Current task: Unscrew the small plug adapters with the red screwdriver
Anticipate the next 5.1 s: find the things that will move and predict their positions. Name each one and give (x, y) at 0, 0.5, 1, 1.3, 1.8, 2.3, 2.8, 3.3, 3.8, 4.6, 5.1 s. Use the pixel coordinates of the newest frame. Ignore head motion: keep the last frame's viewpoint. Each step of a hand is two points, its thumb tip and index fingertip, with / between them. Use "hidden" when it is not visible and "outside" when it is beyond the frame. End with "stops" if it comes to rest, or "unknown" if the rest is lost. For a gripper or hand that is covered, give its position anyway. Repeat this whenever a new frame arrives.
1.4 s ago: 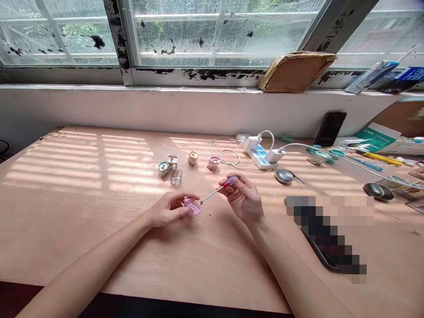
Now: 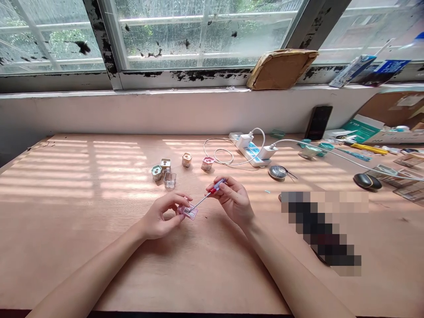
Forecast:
red and blue screwdriver: (211, 191) (211, 194) (214, 192) (217, 194) (220, 194) (219, 194) (217, 190) (217, 189) (218, 188) (214, 192) (214, 192)
pink translucent sharpener insert: (188, 211) (186, 209) (184, 202) (182, 201) (181, 199) (182, 201) (186, 204) stops
tiny screw: (206, 217) (206, 217) (206, 217) (206, 217) (206, 217) (207, 216) (193, 206) (193, 200) (191, 200) hidden hidden
left hand: (184, 214)/(190, 207) (183, 214)/(188, 208) (182, 207)/(183, 207) (180, 206)/(181, 205) (177, 205)/(180, 204) (178, 206)/(183, 205) (181, 211)/(186, 211) (182, 213)/(191, 210) stops
right hand: (220, 183)/(216, 182) (220, 187)/(217, 184) (223, 181)/(220, 182) (220, 181)/(221, 186) (221, 182)/(222, 186) (221, 180)/(224, 185) (219, 178)/(220, 185) (222, 176)/(220, 186) (221, 177)/(217, 186) (216, 182)/(214, 191) (216, 182)/(214, 192)

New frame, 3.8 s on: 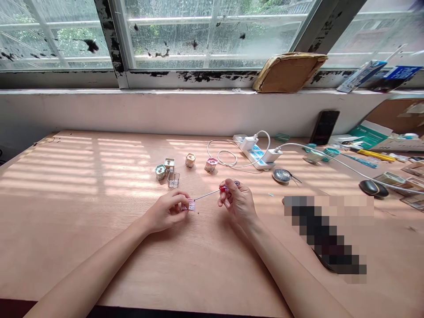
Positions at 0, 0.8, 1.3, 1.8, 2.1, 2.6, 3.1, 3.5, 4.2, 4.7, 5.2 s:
red and blue screwdriver: (222, 189) (218, 193) (218, 193) (220, 192) (225, 188) (226, 188) (223, 195) (220, 196) stops
right hand: (226, 178)/(221, 187) (221, 183)/(218, 192) (221, 183)/(218, 193) (223, 182)/(219, 192) (232, 175)/(224, 187) (234, 175)/(224, 186) (225, 180)/(222, 193) (221, 185)/(220, 196) (215, 188)/(216, 198) stops

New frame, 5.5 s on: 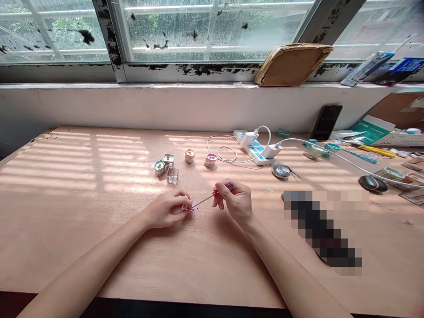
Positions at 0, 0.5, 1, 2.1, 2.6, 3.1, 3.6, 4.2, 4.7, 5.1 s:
red and blue screwdriver: (216, 193) (212, 196) (209, 198) (211, 198) (211, 200) (209, 198) (208, 197) (207, 189) stops
pink translucent sharpener insert: (188, 206) (187, 204) (182, 203) (182, 204) (182, 203) (181, 203) (180, 200) (174, 184) stops
left hand: (187, 211)/(192, 212) (184, 211)/(189, 204) (180, 207)/(187, 201) (181, 206)/(188, 202) (182, 205)/(187, 202) (182, 206)/(186, 201) (180, 205)/(184, 198) (176, 189)/(173, 181) stops
right hand: (216, 182)/(216, 193) (210, 189)/(212, 197) (207, 198)/(211, 200) (209, 198)/(213, 199) (206, 199)/(217, 204) (205, 198)/(214, 200) (204, 196)/(212, 199) (208, 185)/(210, 189) stops

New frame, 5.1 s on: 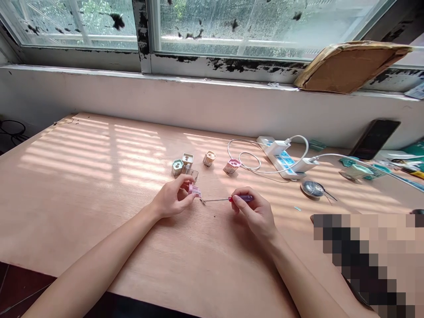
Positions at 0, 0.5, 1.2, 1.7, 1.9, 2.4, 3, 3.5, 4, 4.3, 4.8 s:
pink translucent sharpener insert: (195, 190) (201, 200) (201, 200) (202, 202) (203, 204) (201, 199) stops
left hand: (196, 195)/(194, 184) (199, 203)/(203, 190) (201, 204)/(204, 191) (202, 205)/(204, 193) (205, 208)/(206, 195) (203, 203)/(202, 191) (203, 201)/(202, 190) (204, 201)/(202, 190) (202, 202)/(200, 190) stops

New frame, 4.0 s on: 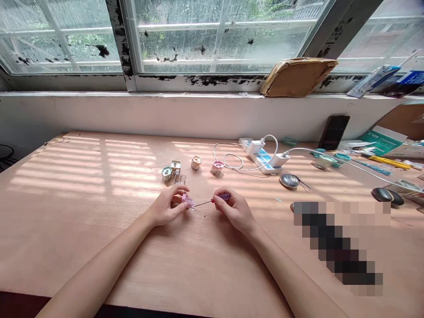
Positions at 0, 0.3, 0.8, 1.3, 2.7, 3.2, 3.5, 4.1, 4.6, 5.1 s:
red and blue screwdriver: (213, 201) (213, 200) (214, 200) (216, 199) (217, 199) (218, 199) (218, 199) (218, 198) (220, 197) (230, 192)
pink translucent sharpener insert: (188, 201) (188, 202) (189, 203) (184, 193) (191, 207) (192, 205) (191, 205) (187, 195) (185, 195) (189, 201)
small metal blade: hidden hidden hidden (193, 208) hidden hidden hidden (196, 209) (196, 209) (201, 196)
left hand: (190, 204)/(188, 193) (190, 204)/(190, 194) (189, 206)/(190, 195) (184, 197)/(184, 188) (193, 209)/(194, 197) (193, 208)/(194, 196) (193, 208)/(193, 196) (188, 199)/(185, 187) (187, 199)/(183, 187) (188, 206)/(188, 191)
right hand: (213, 196)/(215, 201) (213, 196)/(215, 201) (214, 195)/(216, 200) (216, 193)/(218, 199) (216, 193)/(218, 199) (216, 194)/(219, 199) (216, 194)/(219, 199) (217, 194)/(219, 199) (219, 192)/(221, 197) (232, 186)/(233, 191)

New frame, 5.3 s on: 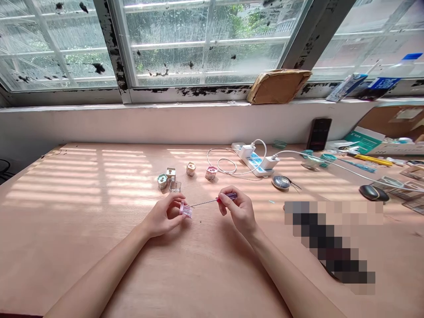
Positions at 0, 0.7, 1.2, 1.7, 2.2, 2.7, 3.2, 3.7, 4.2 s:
pink translucent sharpener insert: (186, 211) (188, 215) (188, 216) (188, 217) (188, 217) (188, 216) (190, 219) (191, 216) (188, 212)
tiny screw: (200, 221) (200, 221) (200, 221) (200, 221) (201, 222) (200, 221) (196, 212) (195, 208) (196, 194)
left hand: (185, 216)/(185, 201) (186, 217)/(190, 211) (188, 219)/(191, 218) (189, 220)/(191, 219) (187, 219)/(189, 218) (186, 219)/(189, 218) (190, 222)/(193, 220) (190, 221)/(194, 217) (188, 216)/(189, 213)

